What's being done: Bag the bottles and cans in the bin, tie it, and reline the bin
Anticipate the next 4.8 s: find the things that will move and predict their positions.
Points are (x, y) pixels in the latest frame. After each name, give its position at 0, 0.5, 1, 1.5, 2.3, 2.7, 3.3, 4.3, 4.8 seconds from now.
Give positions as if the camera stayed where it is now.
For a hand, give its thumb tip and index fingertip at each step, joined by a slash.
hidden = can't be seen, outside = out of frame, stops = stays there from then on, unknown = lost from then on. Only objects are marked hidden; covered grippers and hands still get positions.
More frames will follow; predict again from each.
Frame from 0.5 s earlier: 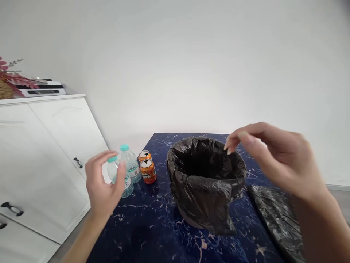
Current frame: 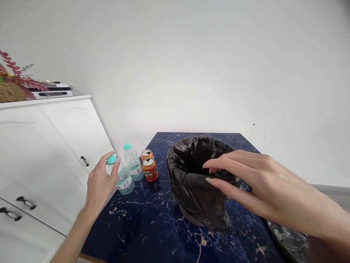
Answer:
clear bottle with teal cap: (122, 178) hidden (206, 154) (198, 162) (218, 169) stops
clear bottle with teal cap: (133, 163) (133, 163) (133, 163) (133, 163) (133, 163) (131, 161) (213, 152) (205, 157) (205, 160)
left hand: (120, 159)/(116, 153) (117, 95)/(107, 73) (214, 138)/(210, 133) (207, 153)/(203, 145) (139, 137)/(136, 131) (130, 145)/(126, 139) (230, 143)/(231, 128) (203, 144)/(202, 137) (156, 155)/(151, 146)
right hand: (215, 185)/(204, 170) (223, 140)/(209, 135) (219, 133)/(206, 135) (219, 134)/(208, 136) (218, 137)/(207, 136) (216, 139)/(207, 137) (225, 134)/(207, 135) (220, 139)/(216, 129) (219, 149)/(209, 146)

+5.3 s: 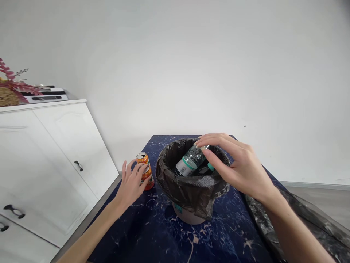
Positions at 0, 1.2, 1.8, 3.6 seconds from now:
clear bottle with teal cap: (191, 160) (198, 155) (192, 158) (193, 153)
orange soda can: (147, 178) (196, 176) hidden hidden
orange soda can: (143, 160) (143, 160) (144, 163) (189, 171)
left hand: (150, 177)/(150, 166) (205, 156)/(205, 137) (148, 158)/(139, 150) (158, 155)/(162, 173)
right hand: (206, 151)/(197, 149) (213, 138)/(211, 133) (207, 143)/(203, 141) (211, 140)/(206, 146)

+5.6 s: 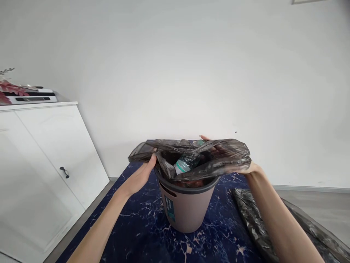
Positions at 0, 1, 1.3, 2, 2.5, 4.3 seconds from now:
black trash bag: (191, 164) (193, 166) (186, 168) (180, 164) (186, 163) hidden
right hand: (218, 164)/(204, 138) (249, 120)/(228, 139) (214, 116)/(206, 144) (191, 104)/(202, 123) (213, 96)/(216, 120) unknown

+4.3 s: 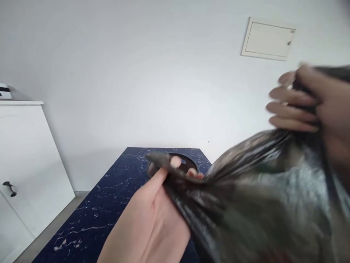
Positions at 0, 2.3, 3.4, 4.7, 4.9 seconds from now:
black trash bag: (268, 205) (166, 244) (166, 235) outside outside
left hand: (173, 160)/(174, 167) (176, 209)/(181, 209) (153, 193)/(157, 193) (185, 222)/(194, 227) (194, 232)/(195, 229)

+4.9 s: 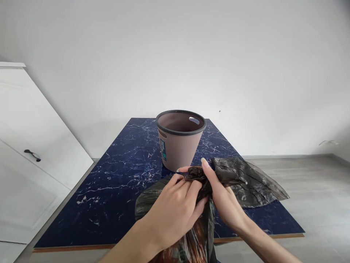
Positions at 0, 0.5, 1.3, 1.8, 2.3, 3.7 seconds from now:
black trash bag: (189, 231) (182, 222) (181, 228) (182, 225) (180, 223) (174, 214)
left hand: (206, 198)/(207, 194) (185, 185)/(191, 183) (191, 176)/(191, 172) (203, 175)/(203, 178) (184, 166)/(182, 172) (179, 162)/(180, 172)
right hand: (199, 164)/(185, 167) (201, 199)/(193, 210) (202, 184)/(202, 181) (210, 172)/(196, 166) (198, 190)/(190, 168) (200, 201)/(192, 176)

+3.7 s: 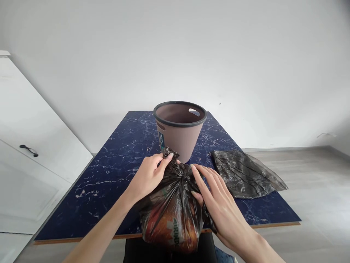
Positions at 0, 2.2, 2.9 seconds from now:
black trash bag: (173, 207) (212, 134) (213, 134)
left hand: (177, 155)/(179, 165) (139, 190)/(143, 188) (140, 190)/(143, 187)
right hand: (199, 194)/(191, 169) (222, 118)/(226, 117) (216, 199)/(216, 182)

